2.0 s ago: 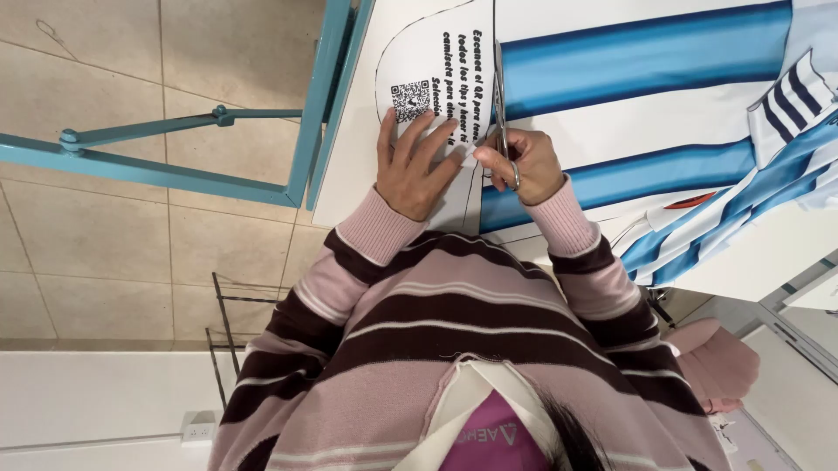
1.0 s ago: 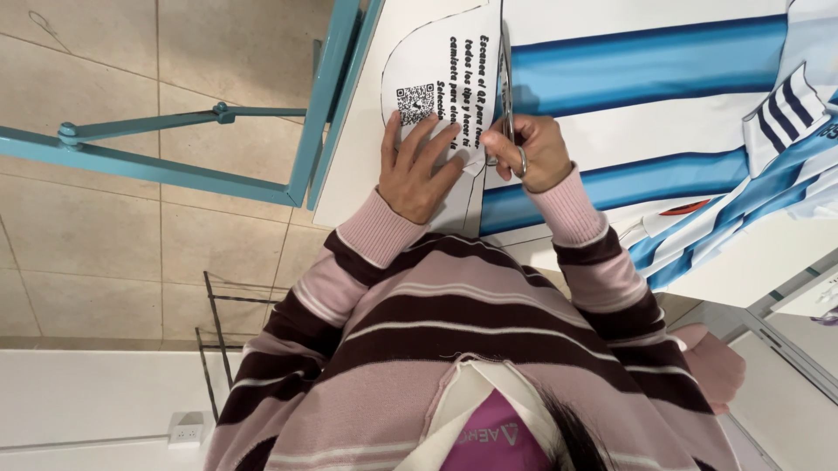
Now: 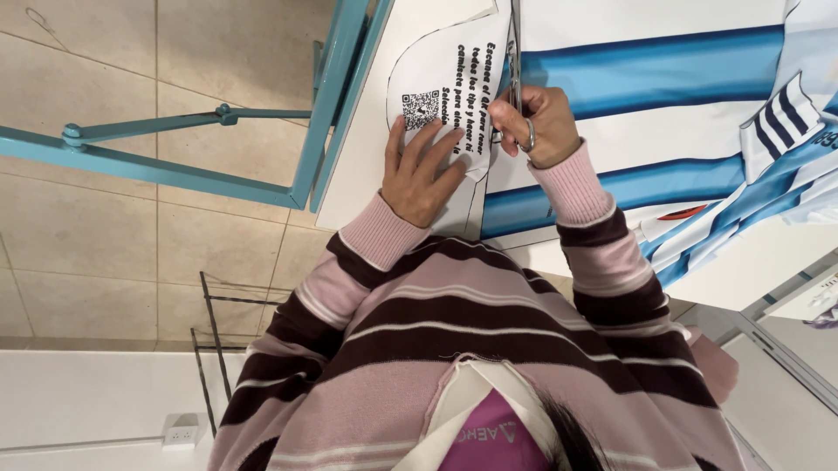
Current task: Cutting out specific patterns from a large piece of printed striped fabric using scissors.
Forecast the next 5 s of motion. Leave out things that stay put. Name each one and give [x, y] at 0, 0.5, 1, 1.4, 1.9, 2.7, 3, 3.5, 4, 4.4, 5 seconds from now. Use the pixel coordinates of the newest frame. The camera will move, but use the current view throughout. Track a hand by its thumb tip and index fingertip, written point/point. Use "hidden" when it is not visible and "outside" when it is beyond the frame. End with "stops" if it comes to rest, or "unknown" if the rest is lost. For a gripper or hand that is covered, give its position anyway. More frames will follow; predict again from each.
metal scissors: [516, 84] [522, 67] [521, 60] [523, 45] [530, 23] [535, 11] [543, 28] [747, 60] [715, 145] [549, 212] [515, 160]
blue and white striped jersey front panel: [651, 128] [651, 128] [651, 128] [651, 128] [651, 128] [651, 128] [651, 128] [636, 67] [616, 106] [611, 125] [607, 124]
white fabric scrap with QR code and text: [445, 106] [447, 105] [444, 105] [445, 104] [447, 106] [448, 107] [450, 111] [460, 136] [483, 160] [473, 185] [472, 179]
left hand: [457, 166]/[457, 163] [458, 167]/[458, 163] [462, 171]/[459, 164] [463, 172]/[460, 165] [465, 174]/[461, 166] [463, 178]/[464, 166] [466, 179]/[465, 167] [491, 156]/[506, 106] [480, 202]/[498, 167] [468, 156]/[483, 118] [469, 116]/[477, 106]
right hand: [494, 104]/[500, 125] [496, 80]/[501, 111] [494, 74]/[502, 104] [496, 59]/[503, 88] [503, 31]/[508, 68] [501, 20]/[510, 58] [512, 61]/[519, 78] [687, 90]/[758, 69] [683, 154]/[724, 143] [550, 218]/[560, 208] [502, 183]/[501, 177]

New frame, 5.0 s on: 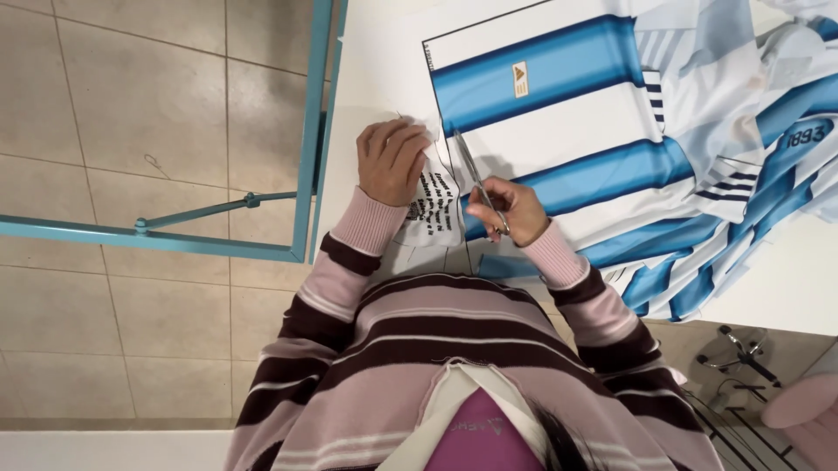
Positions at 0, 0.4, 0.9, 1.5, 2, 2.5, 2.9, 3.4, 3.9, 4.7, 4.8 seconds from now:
metal scissors: [481, 187] [465, 163] [458, 144] [458, 141] [459, 132] [460, 125] [457, 104] [459, 97] [458, 85] [452, 69] [450, 63]
white fabric scrap with QR code and text: [432, 203] [431, 198] [425, 192] [425, 190] [427, 188] [427, 190] [428, 184] [430, 185] [433, 184] [441, 189] [441, 187]
right hand: [470, 208]/[473, 204] [453, 176]/[459, 185] [445, 158]/[445, 165] [442, 161]/[450, 169] [442, 152]/[451, 167] [440, 144]/[455, 161] [437, 122]/[448, 140] [439, 114]/[452, 134] [435, 104]/[456, 124] [427, 88]/[452, 108] [425, 84]/[448, 104]

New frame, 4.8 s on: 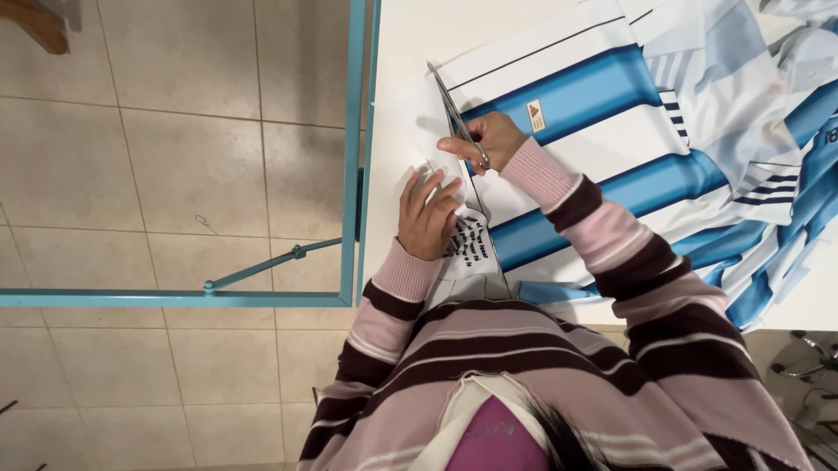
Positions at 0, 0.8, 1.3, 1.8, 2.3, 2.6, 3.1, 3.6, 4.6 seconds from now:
metal scissors: [461, 126] [562, 202] [559, 247] [666, 370] [648, 276] [763, 270] [730, 153] [755, 128] outside
blue and white striped jersey front panel: [596, 170] [596, 170] [596, 170] [596, 170] [596, 170] [596, 170] [644, 174] [616, 168] [675, 104]
white fabric scrap with QR code and text: [466, 238] [466, 259] [523, 266] [667, 342] hidden hidden hidden hidden hidden
left hand: [453, 207]/[453, 204] [460, 253]/[471, 238] [524, 291]/[549, 265] [566, 283]/[596, 256] [639, 259]/[670, 234] [614, 201]/[638, 178] [580, 231]/[581, 200] [621, 131]/[624, 87] [610, 13]/outside
right hand: [440, 147]/[464, 160] [529, 222]/[536, 217] [525, 260]/[535, 261] [667, 349]/[666, 356] [656, 267]/[657, 268] [758, 256]/[773, 259] [711, 154]/[752, 140] [745, 125]/[772, 106] outside

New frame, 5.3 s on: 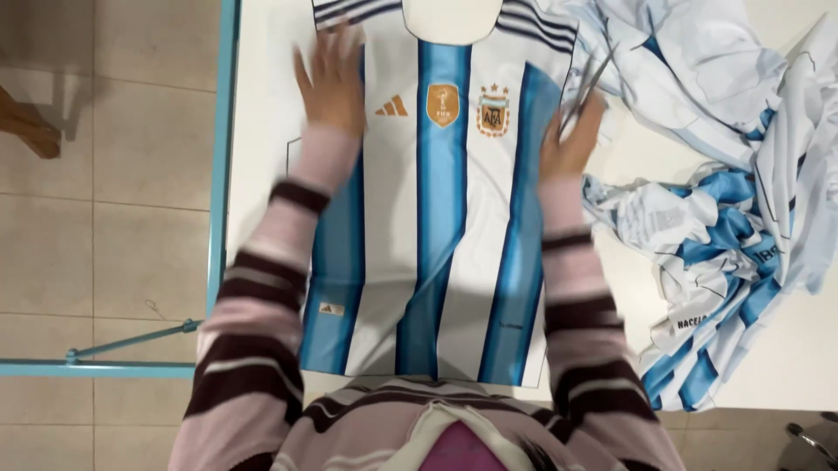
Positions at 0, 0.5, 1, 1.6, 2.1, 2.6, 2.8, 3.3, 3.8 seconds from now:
metal scissors: [577, 102] [500, 198] [532, 307] [452, 372] [348, 419] [337, 389] [339, 387] [339, 386] [335, 375]
blue and white striped jersey front panel: [439, 196] [420, 207] [414, 267] [415, 289] [430, 328] [432, 323] [429, 323] [424, 320] [424, 316]
left hand: [347, 81]/[349, 36] [360, 153]/[352, 118] [292, 321]/[283, 296] [279, 343]/[265, 340] [312, 362]/[301, 368] [321, 356]/[316, 365] stops
right hand: [560, 110]/[591, 87] [485, 211]/[509, 183] [521, 313]/[528, 299] [434, 384]/[443, 361] [336, 443]/[340, 441] [319, 415]/[331, 415] [320, 414]/[333, 418] [318, 414]/[333, 421] [313, 401]/[327, 406]

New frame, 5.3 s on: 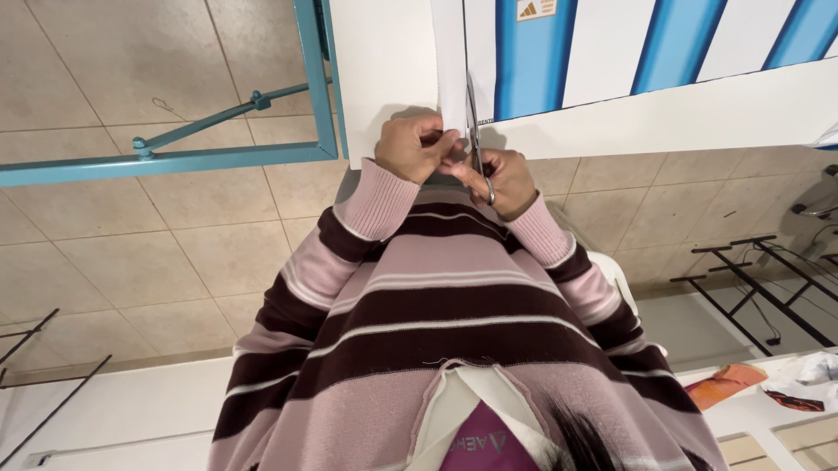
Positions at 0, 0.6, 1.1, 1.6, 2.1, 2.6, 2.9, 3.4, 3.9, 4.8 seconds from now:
metal scissors: [475, 140] [477, 129] [477, 114] [478, 105] [481, 99] [483, 81] [483, 78] [482, 63] [486, 47] [491, 24]
left hand: [456, 133]/[453, 139] [458, 135]/[455, 145] [460, 137]/[452, 152] [458, 141]/[462, 148] [458, 143]/[461, 147] [460, 148]/[463, 153] [462, 148]/[461, 153] [462, 150]/[463, 151] [462, 151]/[464, 153] [464, 155]/[467, 159]
right hand: [453, 168]/[463, 183] [453, 159]/[468, 175] [453, 139]/[464, 160] [456, 131]/[465, 152] [456, 128]/[471, 149] [459, 113]/[470, 134] [459, 111]/[473, 134] [458, 92]/[471, 117] [460, 71]/[474, 103] [464, 42]/[478, 80]

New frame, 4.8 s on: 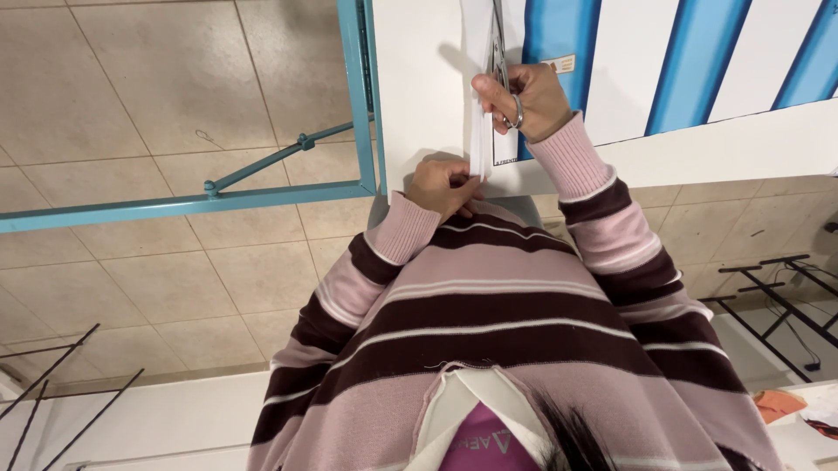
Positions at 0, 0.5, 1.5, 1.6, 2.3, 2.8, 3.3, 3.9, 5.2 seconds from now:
metal scissors: [500, 63] [503, 66] [694, 151] [696, 161] [456, 173] [446, 141] [445, 126] [447, 124] [444, 109]
blue and white striped jersey front panel: [665, 68] [670, 65] [646, 16] [638, 34] [628, 67] stops
left hand: [480, 179]/[483, 183] [482, 180]/[484, 184] [381, 136]/[382, 124] [391, 166]/[387, 162] [407, 121]/[402, 115] stops
right hand: [475, 80]/[490, 112] [475, 85]/[489, 108] [651, 163]/[703, 151] [656, 172]/[708, 161] [448, 197]/[449, 192] [434, 169]/[438, 170] [430, 161]/[439, 163] [430, 159]/[441, 162] [425, 145]/[441, 152]

